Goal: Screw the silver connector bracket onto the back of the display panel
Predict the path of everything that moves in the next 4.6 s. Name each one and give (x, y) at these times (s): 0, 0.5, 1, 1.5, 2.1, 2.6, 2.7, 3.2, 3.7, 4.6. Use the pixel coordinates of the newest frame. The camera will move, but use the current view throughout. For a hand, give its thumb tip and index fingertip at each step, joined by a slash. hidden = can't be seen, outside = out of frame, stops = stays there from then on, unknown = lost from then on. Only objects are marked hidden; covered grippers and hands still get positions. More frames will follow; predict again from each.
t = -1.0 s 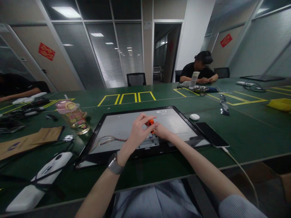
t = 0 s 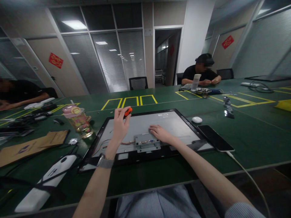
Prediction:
orange and black screwdriver: (125, 115) (125, 130) (119, 132) stops
silver connector bracket: (147, 142) (147, 142) (146, 142) (145, 136) (145, 134) (147, 138) (148, 141) stops
left hand: (130, 115)/(130, 108) (131, 131)/(131, 130) (137, 148)/(140, 135) (138, 140)/(140, 129) (138, 137)/(139, 128) (139, 142)/(140, 130) (139, 146)/(141, 132) (138, 147)/(141, 133) (138, 148)/(141, 135) (141, 148)/(142, 149)
right hand: (150, 131)/(148, 130) (150, 131)/(147, 129) (159, 146)/(153, 132) (157, 138)/(154, 127) (155, 135)/(152, 125) (158, 140)/(154, 128) (160, 144)/(154, 130) (160, 144)/(153, 131) (160, 145)/(154, 134) (157, 140)/(153, 134)

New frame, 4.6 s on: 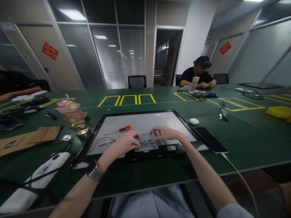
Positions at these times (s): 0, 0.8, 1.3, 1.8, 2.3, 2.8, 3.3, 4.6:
orange and black screwdriver: (120, 130) (120, 130) (121, 127) (123, 125) (141, 129) (160, 121) (154, 129) (152, 130)
left hand: (138, 147)/(140, 149) (138, 147)/(139, 149) (130, 130)/(133, 129) (125, 127)/(125, 128) (143, 131)/(145, 133) (136, 134)/(137, 128) (137, 149)/(140, 133) (139, 138)/(140, 133)
right hand: (155, 140)/(151, 134) (154, 145)/(147, 135) (155, 142)/(146, 137) (151, 128)/(148, 123) (152, 122)/(149, 116) (170, 111)/(169, 108) (157, 122)/(157, 118) (158, 122)/(153, 118)

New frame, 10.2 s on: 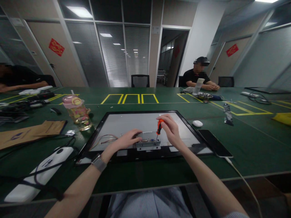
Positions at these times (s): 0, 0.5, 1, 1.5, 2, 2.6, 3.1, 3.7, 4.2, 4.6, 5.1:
orange and black screwdriver: (159, 130) (159, 130) (159, 130) (159, 129) (159, 129) (159, 131) (159, 129) (152, 130) (151, 130) (147, 131) (143, 130)
left hand: (142, 138)/(143, 133) (143, 138)/(143, 133) (138, 147)/(141, 132) stops
right hand: (162, 123)/(157, 120) (163, 122)/(156, 118) (165, 122)/(158, 117) (161, 121)/(158, 118) (162, 120)/(157, 117) (160, 123)/(157, 122) (162, 124)/(158, 115) (156, 124)/(156, 118) (155, 125)/(155, 119) (151, 129)/(146, 122) (147, 124)/(139, 119)

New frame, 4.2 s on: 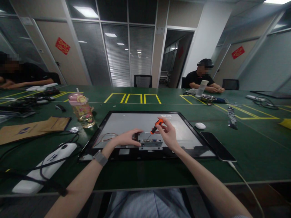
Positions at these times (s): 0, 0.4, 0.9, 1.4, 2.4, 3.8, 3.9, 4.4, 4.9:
orange and black screwdriver: (154, 130) (150, 131) (146, 129) (149, 129) stops
right hand: (157, 126)/(158, 119) (154, 129)/(149, 121) (150, 124)/(143, 118) (154, 124)/(149, 116) (155, 125)/(149, 117) (156, 123)/(150, 119) (155, 125)/(150, 120) (156, 124)/(153, 122) (157, 123)/(152, 116)

